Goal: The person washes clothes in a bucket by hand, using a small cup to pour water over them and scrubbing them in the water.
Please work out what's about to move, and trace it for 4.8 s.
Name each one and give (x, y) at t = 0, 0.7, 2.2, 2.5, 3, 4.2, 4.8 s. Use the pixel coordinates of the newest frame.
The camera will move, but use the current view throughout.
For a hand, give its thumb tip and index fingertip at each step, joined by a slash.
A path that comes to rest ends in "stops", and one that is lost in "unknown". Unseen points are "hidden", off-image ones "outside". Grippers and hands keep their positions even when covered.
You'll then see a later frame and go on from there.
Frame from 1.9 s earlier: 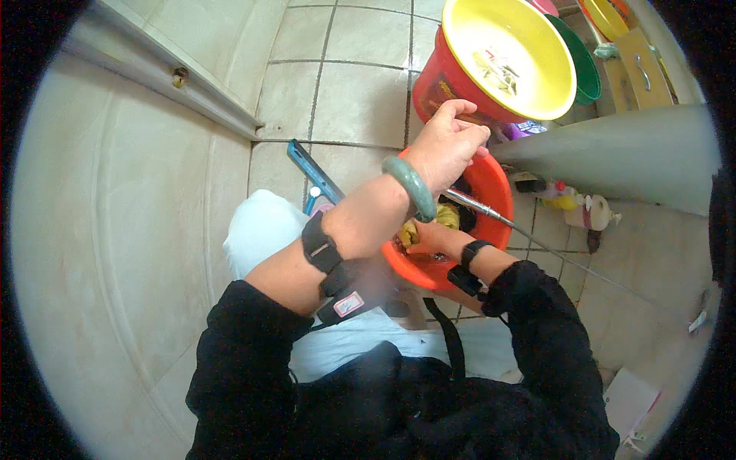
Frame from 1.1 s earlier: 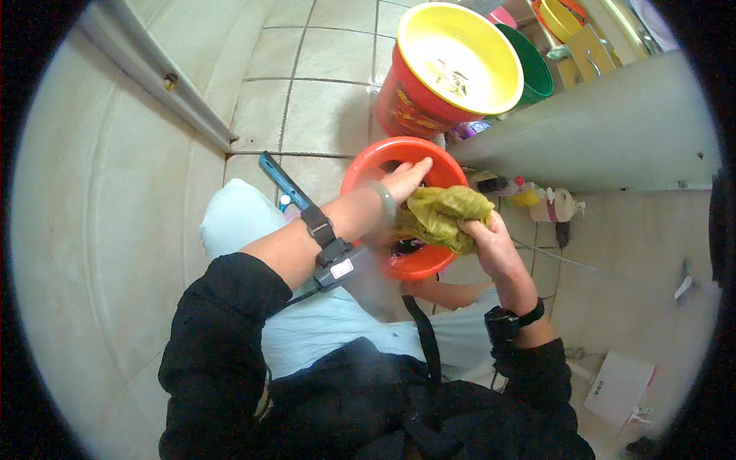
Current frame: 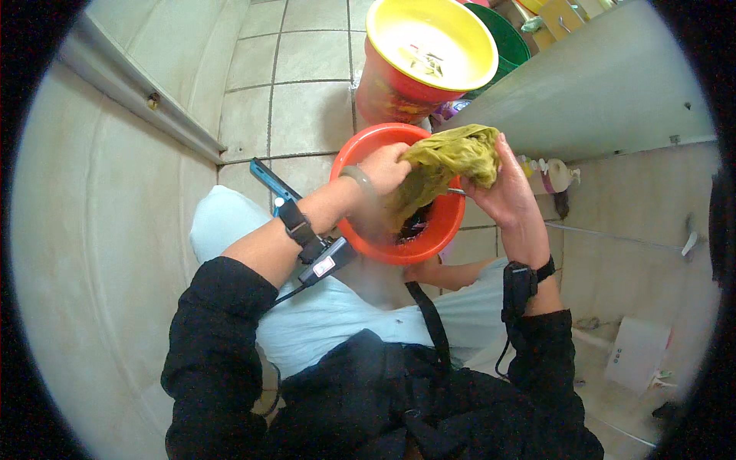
yellow-green garment: (443, 164) (425, 176) (436, 188) (411, 201) (416, 200) (427, 167) (433, 173)
left hand: (413, 167)/(420, 162) (396, 150)/(398, 152) (398, 174)/(403, 164) (398, 140)/(404, 133) (413, 177)/(426, 153) (392, 98)/(397, 100) (407, 158)/(400, 123)
right hand: (498, 139)/(471, 137) (473, 161)/(459, 159) (523, 156)/(514, 168) (458, 203)/(462, 185) (462, 173)/(450, 157) (504, 144)/(477, 138) (492, 137)/(461, 131)

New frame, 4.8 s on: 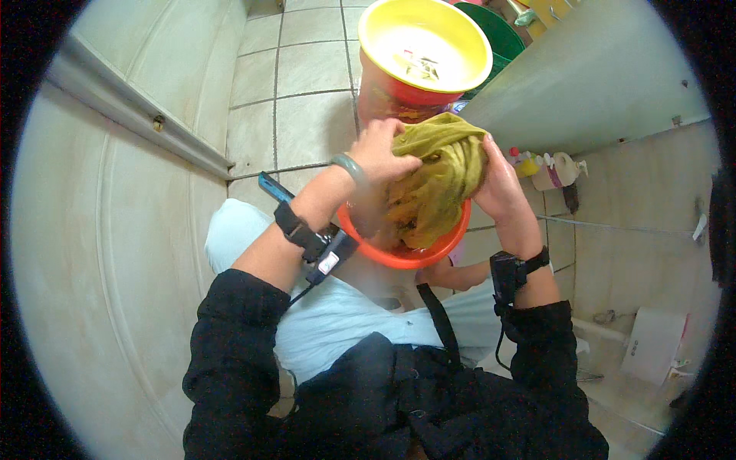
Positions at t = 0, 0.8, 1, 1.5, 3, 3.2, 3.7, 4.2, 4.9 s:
yellow-green garment: (435, 175) (412, 174) (402, 168) (421, 173) (422, 196) (410, 199) (431, 185) (427, 168) (456, 168)
left hand: (409, 162)/(399, 128) (388, 164)/(404, 156) (384, 157)/(395, 149) (403, 175)/(408, 154) (413, 138)/(408, 139) (419, 138)/(422, 148) (430, 179)/(426, 146) (411, 118)/(416, 116) (414, 213)/(422, 165)
right hand: (490, 134)/(459, 131) (420, 199)/(415, 183) (431, 183)/(426, 181) (450, 151)/(441, 152) (472, 187)/(463, 170) (440, 195)/(454, 156) (493, 140)/(468, 138) (469, 153)/(457, 140) (543, 104)/(520, 91)

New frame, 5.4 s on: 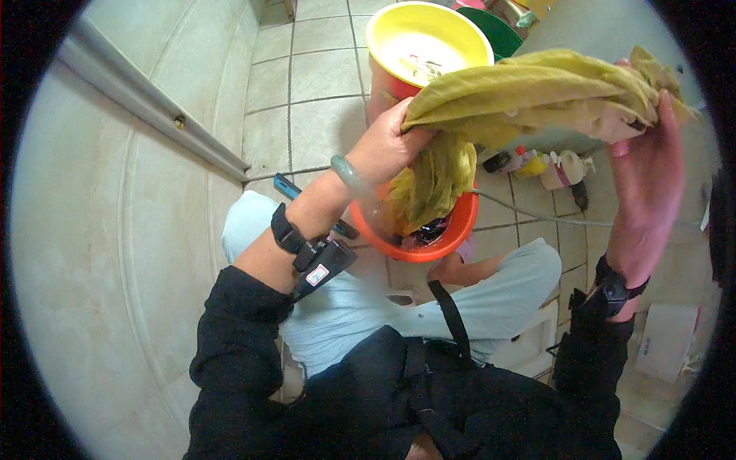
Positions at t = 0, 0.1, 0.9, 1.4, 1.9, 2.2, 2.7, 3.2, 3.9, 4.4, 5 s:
yellow-green garment: (483, 113) (482, 125) (395, 231) (403, 234) (446, 172) (488, 129) (456, 143) (415, 180) (415, 186) (423, 182) (440, 171)
left hand: (438, 131)/(450, 116) (437, 141)/(449, 124) (387, 165)/(382, 156) (394, 161)/(388, 153) (400, 203)/(403, 163) (439, 217)/(451, 190) (423, 141)/(425, 127) (409, 172)/(413, 163) (405, 193)/(403, 179) (395, 196)/(395, 186) (437, 160)/(440, 148)
right hand: (662, 104)/(629, 65) (637, 108)/(608, 78) (407, 239)/(393, 231) (398, 228)/(392, 227) (473, 125)/(458, 112) (576, 78)/(551, 61) (527, 127)/(518, 117) (434, 209)/(427, 186) (420, 211)/(419, 206) (394, 185)/(397, 188) (481, 174)/(474, 158)

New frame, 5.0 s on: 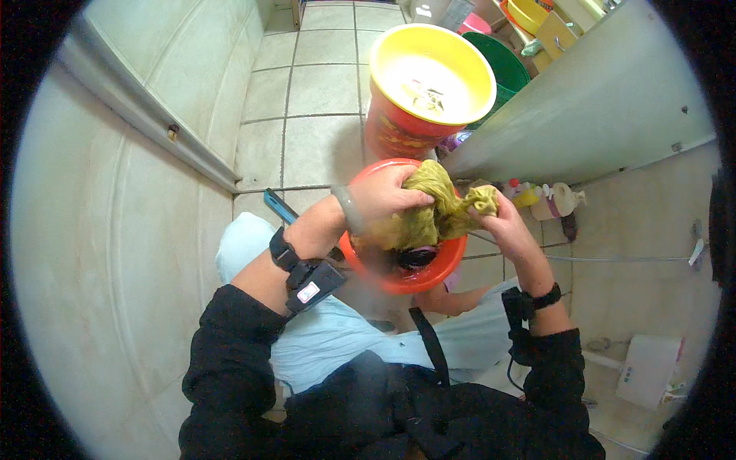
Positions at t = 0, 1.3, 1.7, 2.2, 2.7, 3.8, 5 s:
yellow-green garment: (431, 209) (403, 221) (444, 186) (385, 250) (398, 236) (414, 204) (419, 210)
left hand: (430, 201)/(433, 187) (393, 210)/(398, 179) (435, 206)/(445, 192) (390, 184)/(404, 194) (396, 193)/(410, 200) (402, 155)/(418, 167) (434, 171)/(429, 165)
right hand: (470, 214)/(465, 197) (422, 210)/(407, 196) (485, 168)/(489, 144) (402, 193)/(398, 195) (408, 183)/(408, 190) (421, 192)/(430, 171) (424, 194)/(438, 158)

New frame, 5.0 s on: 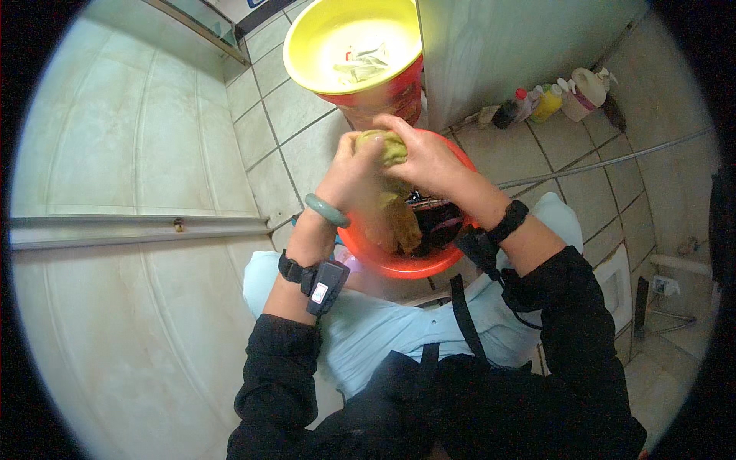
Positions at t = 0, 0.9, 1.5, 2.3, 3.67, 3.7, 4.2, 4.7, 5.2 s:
yellow-green garment: (388, 190) (370, 170) (381, 199) (371, 188) (389, 219) (385, 221) (379, 171) (356, 170) (383, 194)
left hand: (378, 143)/(380, 135) (355, 152)/(372, 151) (336, 169)/(306, 148) (328, 148)/(306, 126) (334, 157)/(316, 135) (339, 164)/(322, 139) (379, 182)/(381, 161) (355, 173)/(352, 132) (308, 161)/(296, 129)
right hand: (381, 172)/(380, 125) (370, 191)/(366, 163) (399, 224)/(379, 210) (387, 178)/(362, 159) (369, 216)/(355, 203) (372, 211)/(358, 199) (393, 159)/(350, 135) (366, 185)/(323, 126) (407, 195)/(382, 173)

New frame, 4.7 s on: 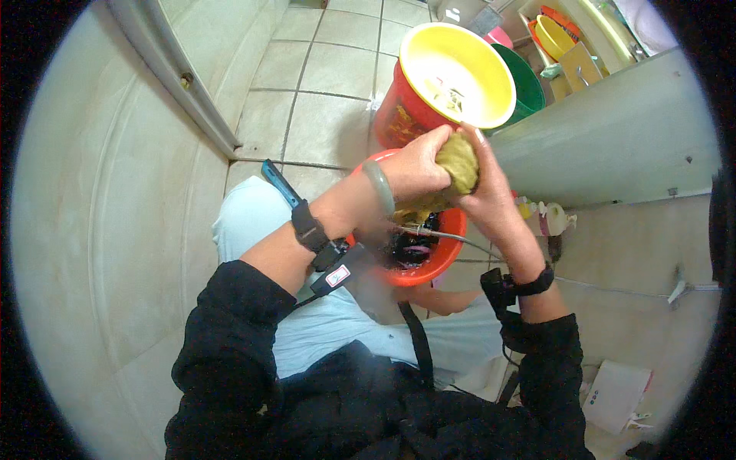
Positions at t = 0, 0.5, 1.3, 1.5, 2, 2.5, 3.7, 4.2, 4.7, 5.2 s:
yellow-green garment: (452, 172) (388, 196) (409, 189) (431, 174) (400, 198) hidden (402, 202) (429, 172) (434, 180) (409, 184)
left hand: (451, 174)/(464, 146) (420, 136)/(413, 103) (419, 137)/(410, 105) (415, 133)/(407, 104) (401, 129)/(395, 99) (396, 139)/(394, 110) (387, 142)/(388, 114) (389, 147)/(385, 120) (391, 148)/(391, 128) (390, 162)/(393, 133)
right hand: (450, 187)/(464, 128) (407, 210)/(400, 180) (424, 193)/(418, 179) (472, 174)/(465, 148) (418, 204)/(418, 185) (377, 203)/(377, 191) (394, 211)/(391, 201) (465, 178)/(454, 160) (470, 187)/(465, 164) (418, 194)/(416, 183)

